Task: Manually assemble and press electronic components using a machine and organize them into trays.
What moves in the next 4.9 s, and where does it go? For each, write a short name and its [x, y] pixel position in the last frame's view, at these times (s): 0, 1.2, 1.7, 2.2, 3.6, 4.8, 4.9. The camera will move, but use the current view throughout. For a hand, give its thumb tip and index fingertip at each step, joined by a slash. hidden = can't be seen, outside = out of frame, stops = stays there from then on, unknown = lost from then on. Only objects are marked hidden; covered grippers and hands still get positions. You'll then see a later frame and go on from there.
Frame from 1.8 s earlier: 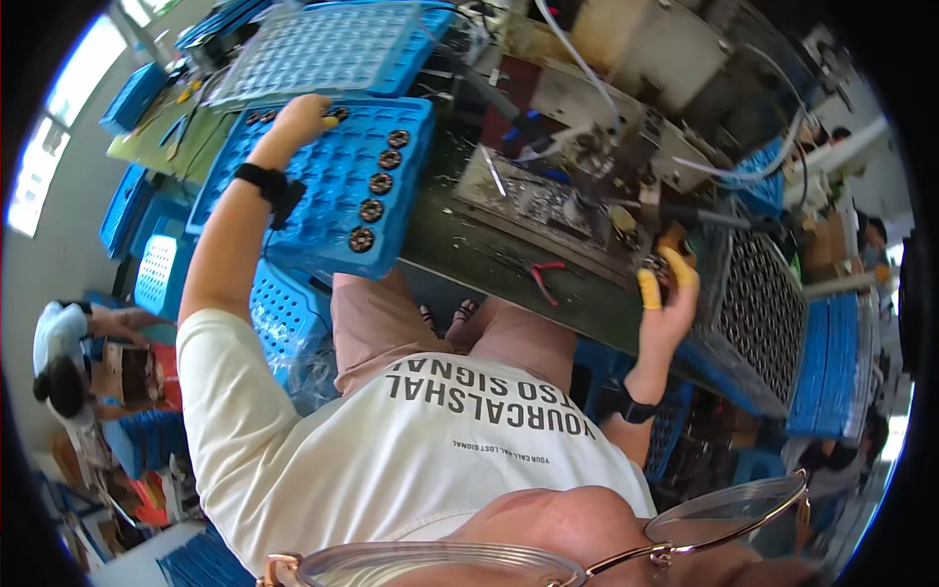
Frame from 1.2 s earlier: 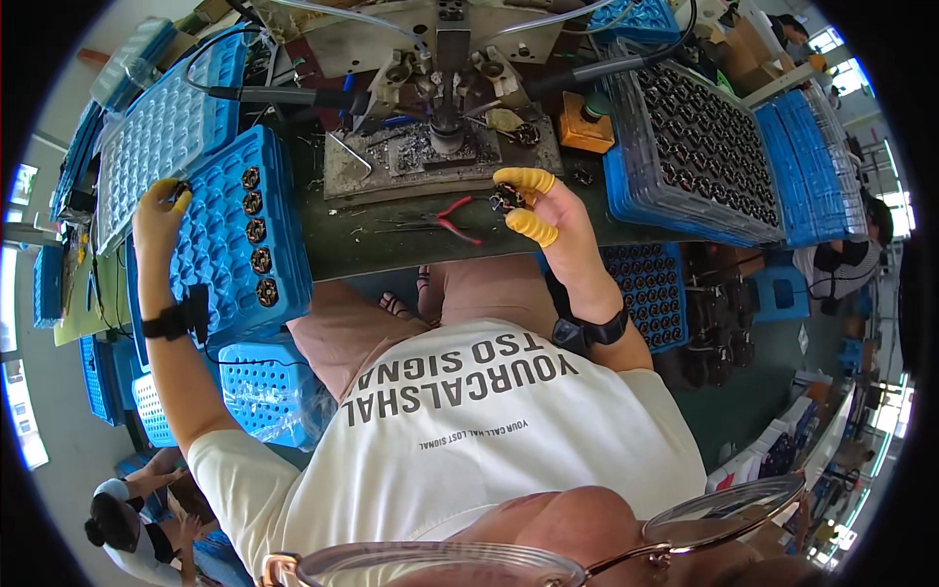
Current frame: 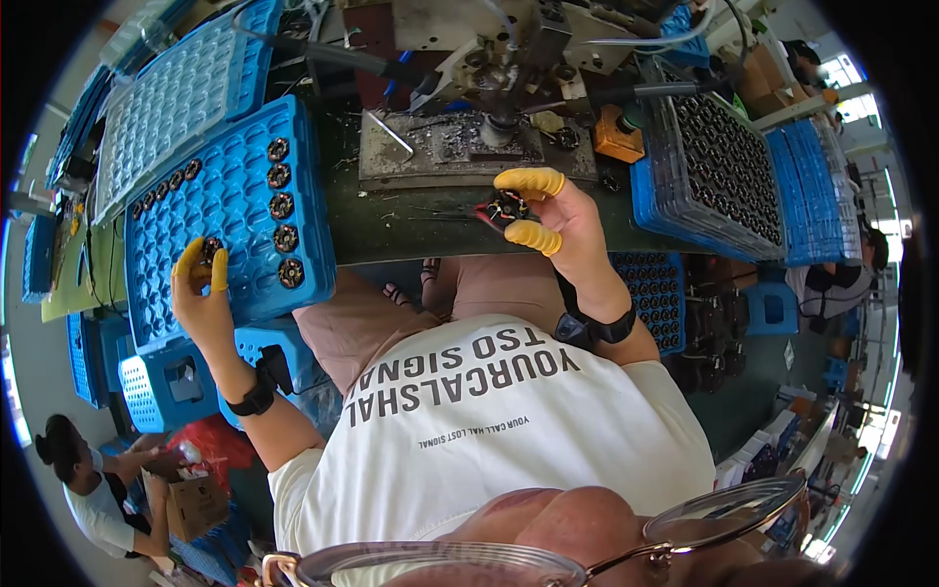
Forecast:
black ring-shaped coil component: [211, 249] hidden hidden hidden [211, 246] [485, 110] [486, 108]
black ring-shaped coil component: [500, 119] [500, 119] [500, 119] [500, 119] [547, 130] [561, 188] [573, 183]
left hand: [220, 256]/[198, 241] [173, 244]/[158, 239] [178, 246]/[161, 249] [186, 255]/[164, 248] [229, 248]/[202, 232] [494, 134]/[471, 98] [494, 130]/[470, 94]
right hand: [499, 237]/[502, 176] [661, 253]/[665, 249] [659, 253]/[664, 253] [652, 257]/[654, 256] [529, 151]/[558, 120] [539, 204]/[565, 178] [551, 199]/[578, 173]

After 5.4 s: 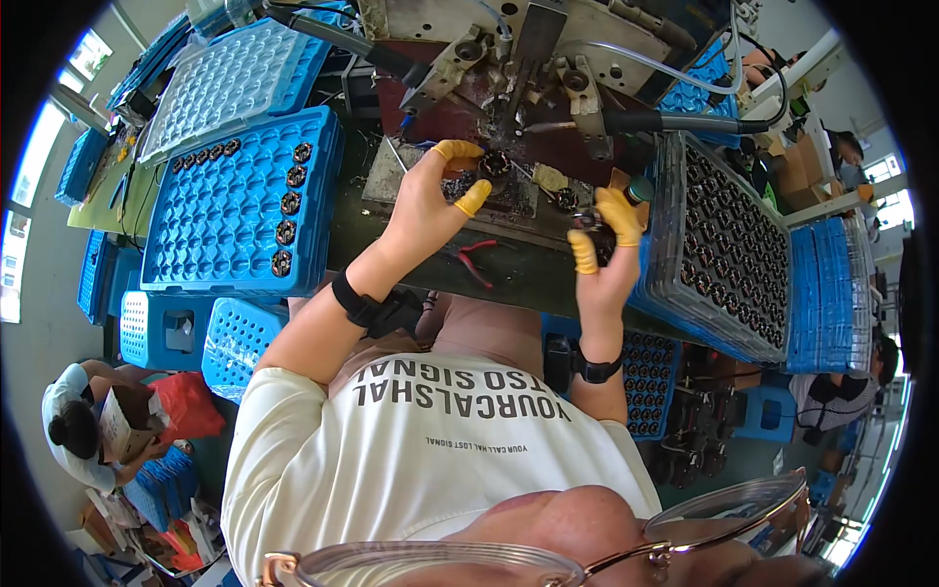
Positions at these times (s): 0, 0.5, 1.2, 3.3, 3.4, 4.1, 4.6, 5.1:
black ring-shaped coil component: [588, 222] [498, 206] [515, 201] [339, 123] [309, 129] stops
black ring-shaped coil component: [232, 147] [232, 147] [232, 147] [213, 179] [202, 211] [330, 214] [321, 211] [327, 207]
left hand: [486, 187]/[473, 152] [471, 185]/[479, 152] [460, 180]/[479, 151] [235, 177]/[229, 151] [232, 214]/[224, 187] [354, 231]/[342, 199] [342, 228]/[320, 205] [344, 226]/[325, 197]
right hand: [564, 229]/[600, 205] [484, 228]/[506, 186] [502, 219]/[531, 181] [328, 137]/[338, 116] [347, 181]/[345, 166] [558, 264]/[562, 267] [552, 266]/[557, 270] [554, 256]/[560, 257]

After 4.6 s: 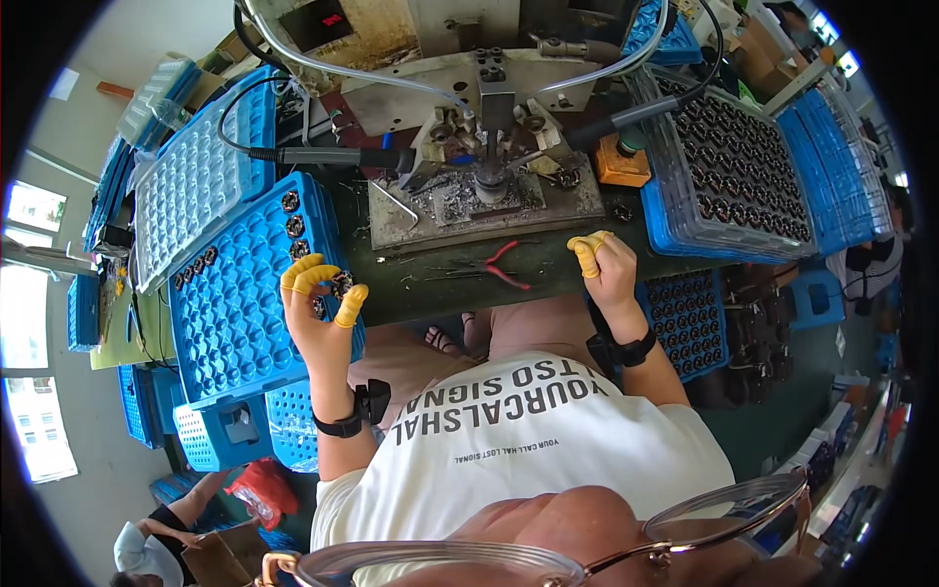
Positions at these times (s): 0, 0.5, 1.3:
black ring-shaped coil component: [490, 179] [490, 179] [566, 226]
black ring-shaped coil component: [339, 283] [342, 277] [467, 194]
left hand: [363, 286]/[333, 273] [363, 283]/[334, 263] [477, 209]/[451, 175]
right hand: [574, 244]/[579, 245] [572, 235]/[578, 233] [553, 241]/[575, 212]

